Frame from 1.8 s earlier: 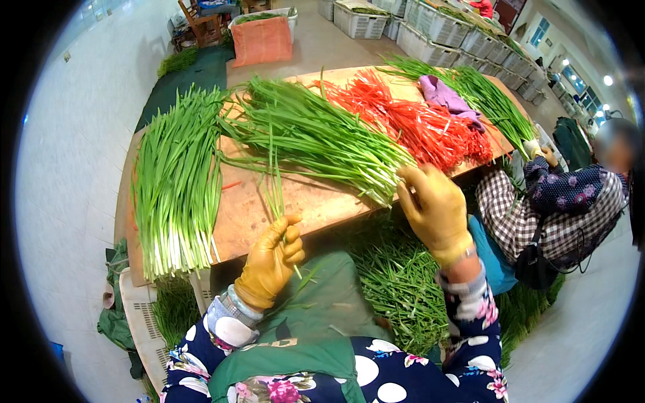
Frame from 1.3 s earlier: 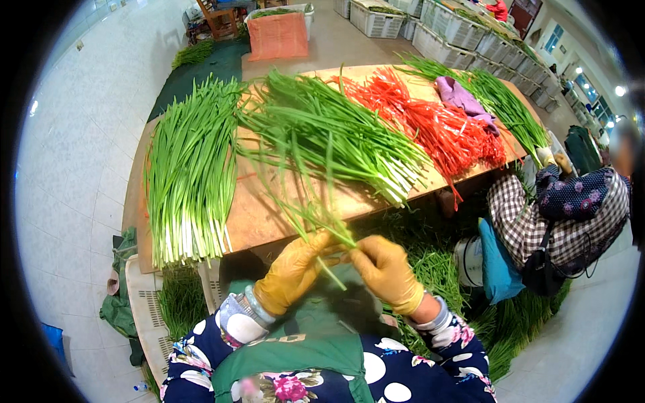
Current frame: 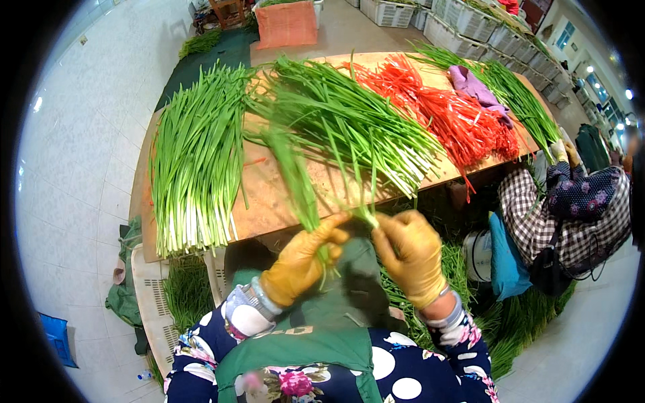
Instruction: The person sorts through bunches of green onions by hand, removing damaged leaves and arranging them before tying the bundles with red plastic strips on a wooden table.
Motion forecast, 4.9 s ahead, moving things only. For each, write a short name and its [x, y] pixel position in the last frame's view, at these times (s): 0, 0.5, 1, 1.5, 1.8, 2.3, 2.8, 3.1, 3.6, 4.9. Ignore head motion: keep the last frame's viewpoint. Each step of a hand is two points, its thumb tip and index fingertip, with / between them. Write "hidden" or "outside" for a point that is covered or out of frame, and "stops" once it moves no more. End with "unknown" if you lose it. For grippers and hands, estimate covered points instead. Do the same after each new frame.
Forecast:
gathered bunch of green onions: [300, 191] [292, 190] [274, 185] [315, 193] [303, 194] [288, 179] [298, 190] [306, 188] [305, 188] [292, 187]
left hand: [326, 221]/[347, 219] [334, 237]/[346, 217] [295, 199]/[319, 190] [343, 232]/[353, 223] [333, 238]/[341, 221] [305, 204]/[328, 201] [338, 226]/[343, 228] [344, 229]/[348, 233] [349, 229]/[353, 229] [324, 222]/[342, 218]
right hand: [381, 231]/[382, 220] [375, 258]/[371, 265] [395, 184]/[408, 182] [355, 270]/[353, 275] [351, 272]/[349, 287] [386, 192]/[391, 181] [359, 244]/[361, 239] [359, 246]/[358, 245] [379, 250]/[377, 253] [421, 207]/[430, 194]

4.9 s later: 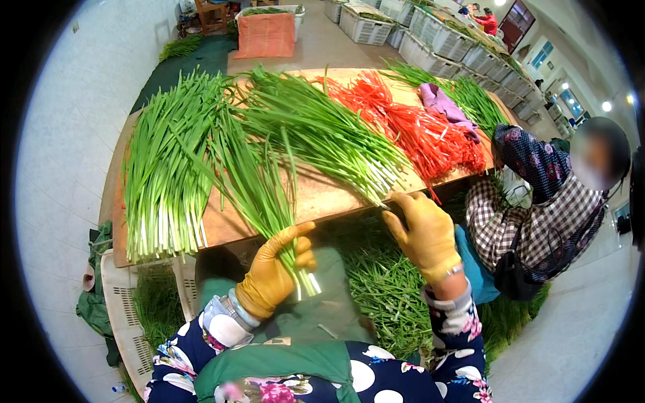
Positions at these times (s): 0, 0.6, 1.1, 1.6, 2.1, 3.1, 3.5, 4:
gathered bunch of green onions: [262, 196] [235, 204] [236, 204] [269, 209] [265, 210] [250, 215] [253, 186] [243, 185]
small handful of green onions: hidden hidden hidden hidden hidden hidden [365, 142] [401, 122]
left hand: [293, 232]/[310, 229] [264, 227]/[284, 225] [278, 235]/[292, 231] [312, 251]/[315, 250] [314, 255]/[317, 255] [268, 283]/[289, 276] [283, 231]/[297, 229] [271, 224]/[285, 222]
right hand: [389, 218]/[397, 206] [389, 300]/[397, 300] [340, 236]/[340, 235] [342, 282]/[341, 273] [346, 265]/[342, 274] [373, 184]/[383, 177] [398, 164]/[406, 171] [456, 133]/[442, 144]

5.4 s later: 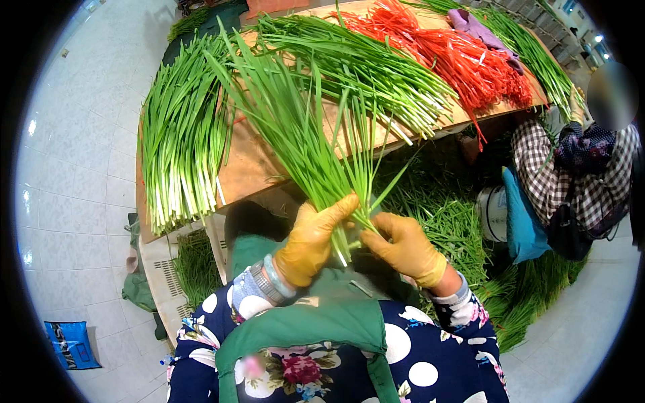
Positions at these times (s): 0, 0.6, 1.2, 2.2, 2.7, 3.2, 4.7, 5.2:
gathered bunch of green onions: [304, 156] [305, 154] [302, 154] [302, 167] [309, 162] [301, 157] [276, 151] [276, 146]
small handful of green onions: [361, 161] [360, 157] [362, 156] [359, 161] [367, 161] [374, 156] hidden hidden
thin green onion stalks: hidden hidden hidden hidden hidden hidden [410, 176] [437, 245]
left hand: [349, 196]/[352, 192] [341, 190]/[349, 180] [339, 190]/[348, 179] [333, 204]/[345, 192] [337, 204]/[350, 199] [336, 201]/[348, 196] [305, 181]/[324, 173] [293, 177]/[315, 167]
right hand: [365, 238]/[370, 235] [378, 212]/[366, 213] [396, 189]/[382, 191] [365, 220]/[363, 210] [349, 214]/[347, 207] [362, 205]/[357, 209] [436, 238]/[438, 242] [468, 285]/[475, 279]

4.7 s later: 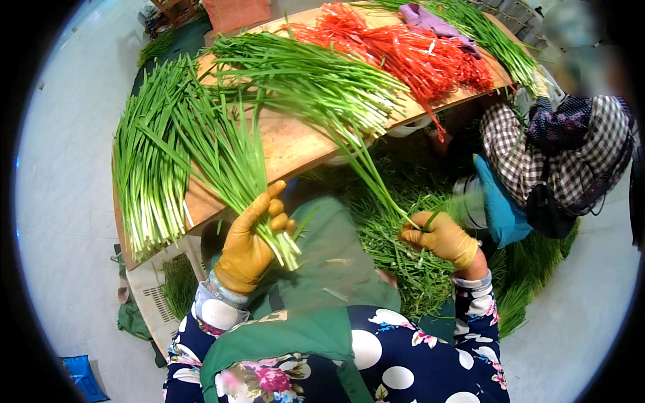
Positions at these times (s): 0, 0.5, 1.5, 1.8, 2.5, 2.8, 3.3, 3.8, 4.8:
gathered bunch of green onions: [234, 169] [232, 164] [230, 173] [245, 173] [224, 153] [212, 164] [212, 162] [201, 161] [207, 157]
thin green onion stalks: [371, 176] [415, 240] hidden hidden hidden hidden hidden hidden hidden
thin green onion stalks: hidden hidden hidden hidden hidden [322, 111] [378, 206] [386, 192] hidden
left hand: [263, 194]/[282, 185] [252, 193]/[271, 180] [276, 200]/[288, 190] [297, 219]/[300, 198] [259, 196]/[285, 182] [252, 201]/[265, 195] [252, 196]/[267, 192] [226, 190]/[242, 183] [231, 188]/[249, 183]
right hand: [405, 234]/[408, 238] [452, 276]/[459, 269] [331, 225]/[336, 217] [313, 226]/[316, 230] [382, 112]/[387, 110] [368, 157]/[374, 158] [406, 236]/[409, 237] [407, 213]/[405, 219] [350, 201]/[348, 194]

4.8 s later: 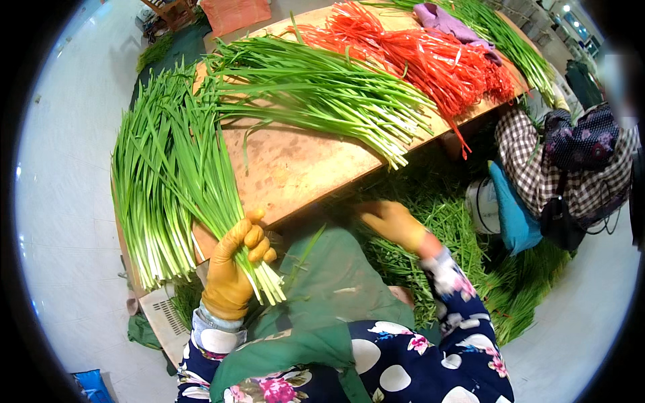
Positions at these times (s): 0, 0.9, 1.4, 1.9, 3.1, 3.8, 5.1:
gathered bunch of green onions: [210, 186] [218, 206] [234, 201] [243, 206] [234, 194] [239, 195] [221, 203]
left hand: [240, 221]/[259, 213] [264, 241]/[277, 231] [287, 240]/[294, 223] [295, 238]/[299, 225] [285, 240]/[297, 214] [293, 232]/[301, 216] [268, 239]/[283, 225]
right hand: [366, 217]/[362, 207] [342, 244]/[346, 247] [322, 273]/[317, 264] [365, 277]/[363, 278] [327, 272]/[326, 289] [307, 257]/[312, 249] [408, 188]/[393, 192]

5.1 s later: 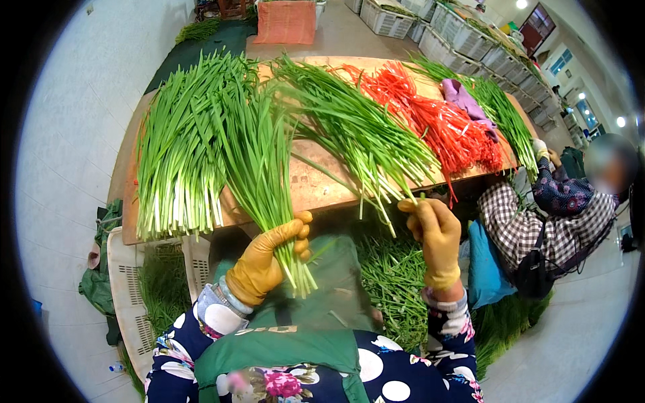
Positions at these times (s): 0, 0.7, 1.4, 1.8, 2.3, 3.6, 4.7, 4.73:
gathered bunch of green onions: [262, 181] [271, 183] [290, 189] [272, 188] [268, 188] [269, 178] [295, 175] [294, 176]
left hand: [294, 224]/[307, 218] [297, 225]/[310, 220] [321, 245]/[329, 235] [309, 232]/[315, 222] [274, 232]/[312, 219] [299, 220]/[311, 207] [328, 230]/[335, 228] [328, 230]/[334, 229]
right hand: [416, 207]/[402, 211] [401, 256]/[412, 244] [336, 263]/[333, 271] [401, 280]/[401, 290] [371, 194]/[385, 194] [388, 279]/[394, 279] [343, 262]/[342, 271] [343, 257]/[342, 265]

